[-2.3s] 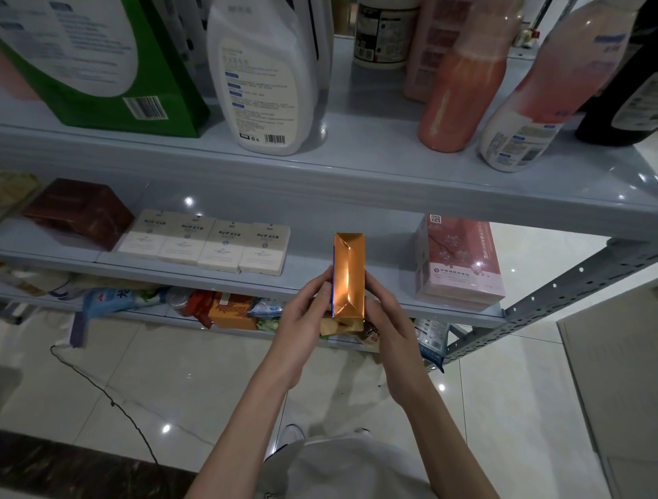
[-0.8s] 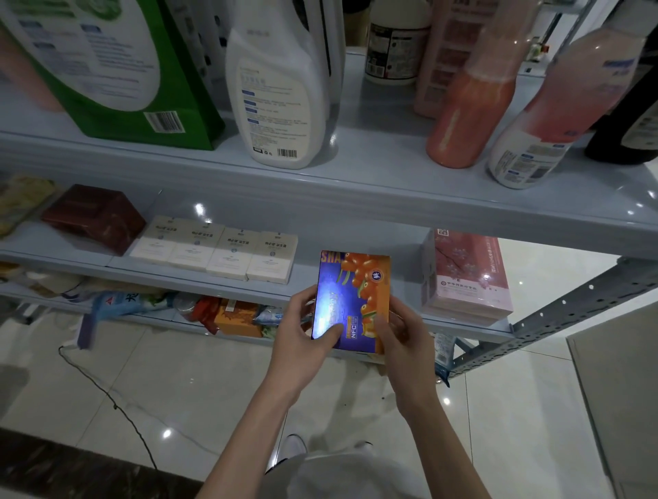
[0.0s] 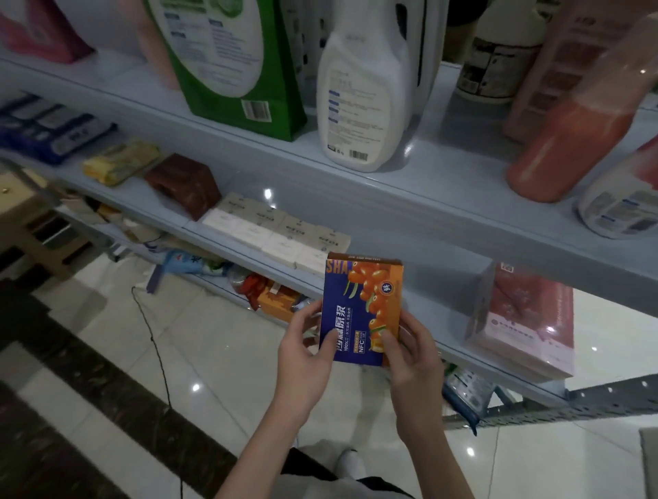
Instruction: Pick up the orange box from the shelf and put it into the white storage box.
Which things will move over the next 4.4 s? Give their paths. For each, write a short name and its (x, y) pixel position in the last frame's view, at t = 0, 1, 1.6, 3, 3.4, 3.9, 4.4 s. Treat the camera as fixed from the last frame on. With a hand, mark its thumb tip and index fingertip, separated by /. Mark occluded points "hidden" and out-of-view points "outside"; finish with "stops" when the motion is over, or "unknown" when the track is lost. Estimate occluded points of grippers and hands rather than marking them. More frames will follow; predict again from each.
orange and blue box: (361, 310) outside outside outside outside outside outside
left hand: (338, 329)/(323, 300) outside outside outside outside outside outside
right hand: (388, 335)/(400, 312) (18, 244)/(25, 225) outside outside outside outside outside

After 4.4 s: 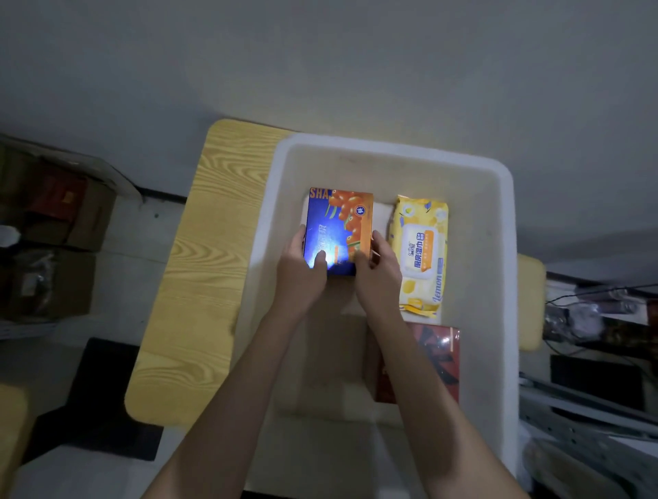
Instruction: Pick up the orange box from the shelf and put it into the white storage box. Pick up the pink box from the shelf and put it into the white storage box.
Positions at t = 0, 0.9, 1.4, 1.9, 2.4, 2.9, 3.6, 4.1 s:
orange and blue box: (338, 231) (339, 249) (339, 249) hidden hidden hidden hidden hidden
left hand: (319, 257)/(315, 231) (336, 476)/(348, 462) outside outside unknown
right hand: (359, 255)/(358, 232) outside/(473, 488) outside outside unknown

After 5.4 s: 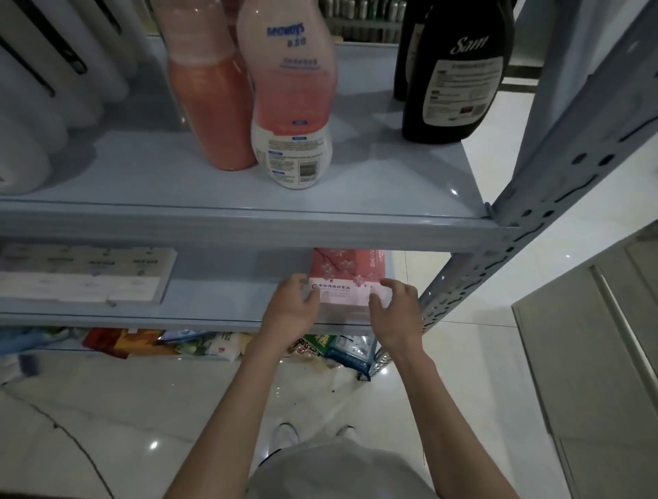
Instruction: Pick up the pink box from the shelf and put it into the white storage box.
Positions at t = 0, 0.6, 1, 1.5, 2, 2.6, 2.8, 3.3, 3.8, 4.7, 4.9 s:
pink cherry blossom box: (349, 276) (346, 277) (336, 288) (308, 319) (290, 340) (256, 341) (246, 342) (286, 334) (302, 333) (276, 330) (277, 329)
left hand: (317, 288)/(309, 279) (322, 288)/(314, 283) (306, 322)/(295, 304) (262, 349)/(255, 335) (232, 365)/(222, 358) (215, 357)/(206, 352) (204, 355)/(201, 355) (216, 360)/(224, 336) (227, 354)/(235, 333) (203, 358)/(217, 335) (203, 361)/(213, 336)
right hand: (375, 292)/(381, 277) (367, 295)/(370, 287) (371, 312)/(383, 303) (333, 348)/(340, 325) (308, 368)/(316, 345) (286, 391)/(299, 354) (271, 399)/(283, 357) (321, 371)/(331, 346) (350, 359)/(343, 336) (321, 357)/(322, 326) (327, 358)/(322, 343)

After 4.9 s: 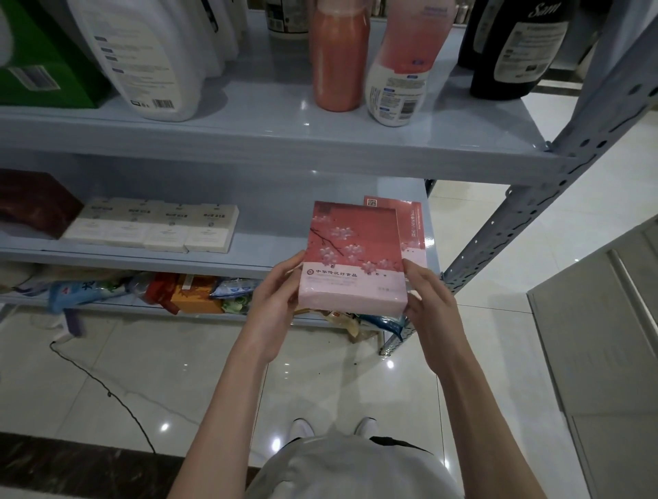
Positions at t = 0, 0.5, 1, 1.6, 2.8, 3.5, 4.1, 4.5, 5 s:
pink cherry blossom box: (353, 258) (358, 261) (356, 263) (353, 274) (352, 272) (354, 267) (337, 263) (344, 268) (368, 270)
left hand: (302, 272)/(309, 254) (332, 272)/(332, 250) (347, 294)/(341, 257) (342, 309)/(333, 282) (336, 263)/(339, 244) (332, 292)/(341, 270) (310, 281)/(300, 273) (314, 290)/(299, 277) (333, 294)/(313, 280)
right hand: (407, 270)/(398, 264) (383, 284)/(384, 267) (370, 281)/(368, 259) (360, 307)/(361, 279) (374, 272)/(366, 251) (365, 264)/(356, 274) (375, 282)/(384, 256) (382, 279)/(383, 261) (395, 291)/(398, 270)

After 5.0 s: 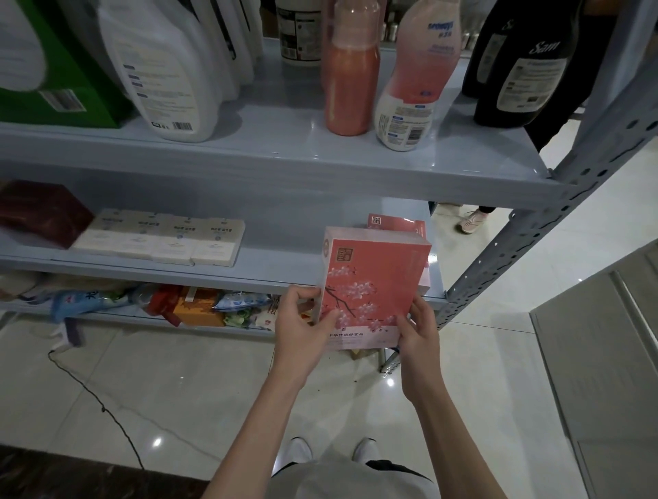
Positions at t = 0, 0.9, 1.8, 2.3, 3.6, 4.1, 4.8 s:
pink cherry blossom box: (372, 288) (332, 282) (362, 283) (365, 285) (347, 280) (350, 293) (356, 287)
left hand: (337, 312)/(318, 297) (311, 302)/(294, 282) (309, 288)/(315, 269) (311, 283)/(319, 264) (336, 307)/(332, 277) (339, 306)/(335, 290) (347, 317)/(341, 280)
right hand: (399, 310)/(403, 289) (370, 311)/(380, 283) (409, 297)/(404, 279) (412, 293)/(404, 273) (374, 292)/(371, 272) (365, 310)/(361, 276) (370, 324)/(367, 289)

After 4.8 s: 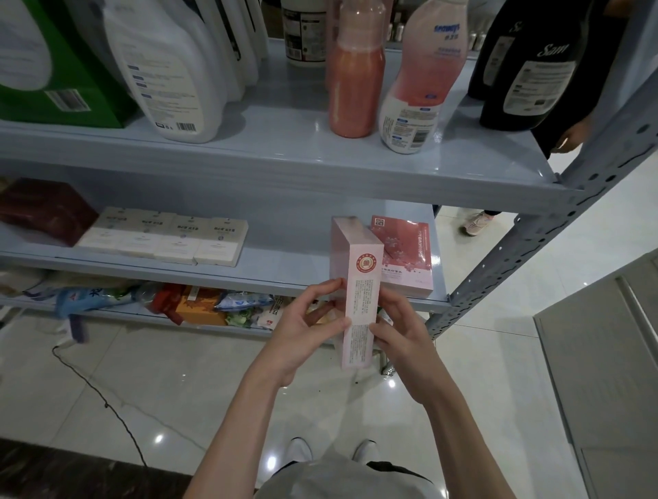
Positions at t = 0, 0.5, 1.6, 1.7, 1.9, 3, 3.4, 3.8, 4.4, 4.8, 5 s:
pink cherry blossom box: (358, 290) (352, 299) (355, 305) (354, 302) (355, 293) (368, 297) (366, 303) (353, 301) (350, 296) (351, 304) (354, 302)
left hand: (349, 320)/(342, 283) (341, 306)/(340, 280) (339, 281)/(342, 264) (337, 282)/(347, 274) (342, 296)/(338, 298) (356, 298)/(350, 286) (358, 310)/(346, 267) (336, 303)/(338, 269) (339, 284)/(343, 261) (333, 272)/(340, 258) (338, 277)/(342, 262)
right hand: (371, 328)/(369, 293) (365, 324)/(364, 282) (371, 291)/(363, 272) (372, 291)/(363, 275) (369, 298)/(361, 293) (382, 313)/(375, 277) (385, 327)/(374, 279) (365, 321)/(364, 273) (365, 287)/(364, 258) (364, 293)/(362, 268) (367, 293)/(363, 270)

